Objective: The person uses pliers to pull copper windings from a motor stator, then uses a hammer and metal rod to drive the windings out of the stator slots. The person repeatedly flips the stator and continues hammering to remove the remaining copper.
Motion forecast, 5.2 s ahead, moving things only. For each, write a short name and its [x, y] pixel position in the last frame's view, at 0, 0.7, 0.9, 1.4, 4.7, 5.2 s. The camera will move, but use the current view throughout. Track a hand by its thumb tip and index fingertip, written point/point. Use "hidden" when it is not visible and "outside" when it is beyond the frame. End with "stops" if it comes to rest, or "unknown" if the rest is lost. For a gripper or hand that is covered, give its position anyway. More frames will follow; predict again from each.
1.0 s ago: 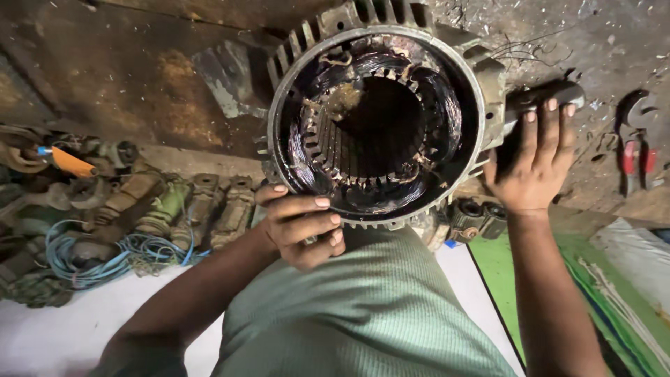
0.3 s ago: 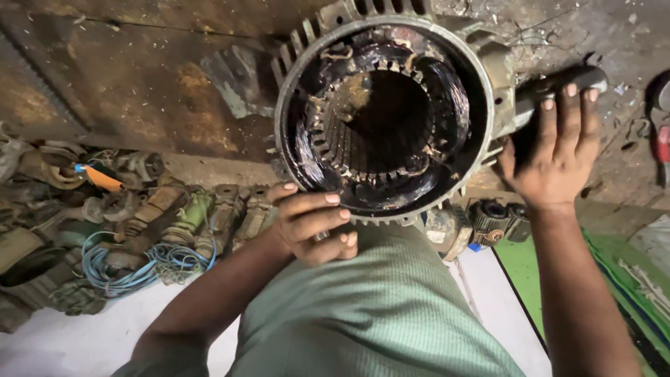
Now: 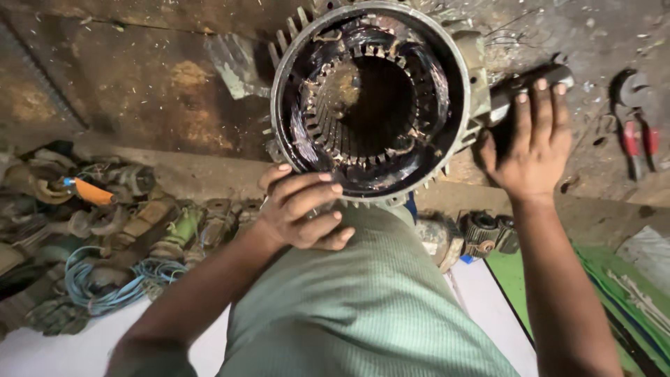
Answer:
finned motor stator with copper windings: [372, 102] [365, 92] [363, 90] [372, 88] hidden hidden
long red-handled screwdriver: hidden outside outside outside [400, 327] [388, 351]
left hand: [352, 225]/[334, 211] [305, 214]/[334, 134] [335, 223]/[335, 143] [429, 204]/[383, 140] unknown
right hand: [487, 132]/[523, 93] [492, 124]/[532, 81] [495, 130]/[529, 88] outside [421, 357]/[444, 325] [414, 369]/[440, 330]

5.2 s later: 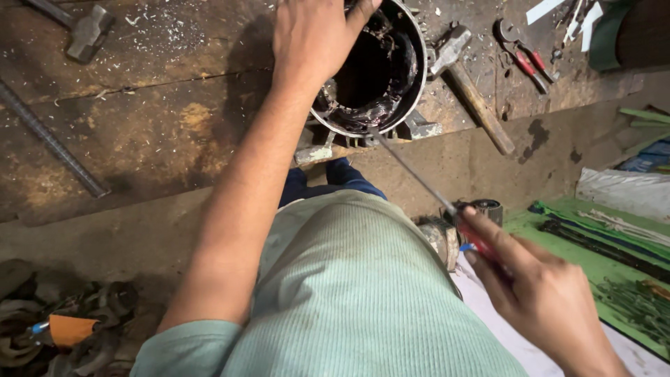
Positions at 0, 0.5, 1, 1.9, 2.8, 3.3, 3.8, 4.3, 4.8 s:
finned motor stator with copper windings: hidden hidden [364, 63] [348, 84] [321, 71] [309, 69] [314, 67] stops
long red-handled screwdriver: [440, 199] [425, 190] [422, 192] hidden [454, 21] stops
red-handled pliers: [523, 54] [523, 54] [523, 54] [523, 54] [523, 54] [502, 45] [499, 73] [390, 108] [374, 113]
right hand: [466, 255]/[468, 208] [448, 244]/[450, 202] [431, 244]/[443, 205] [374, 16]/outside [484, 74]/[495, 61] [512, 67]/[518, 64] [550, 101]/[566, 84] [458, 89]/[447, 65] [432, 109]/[407, 73]

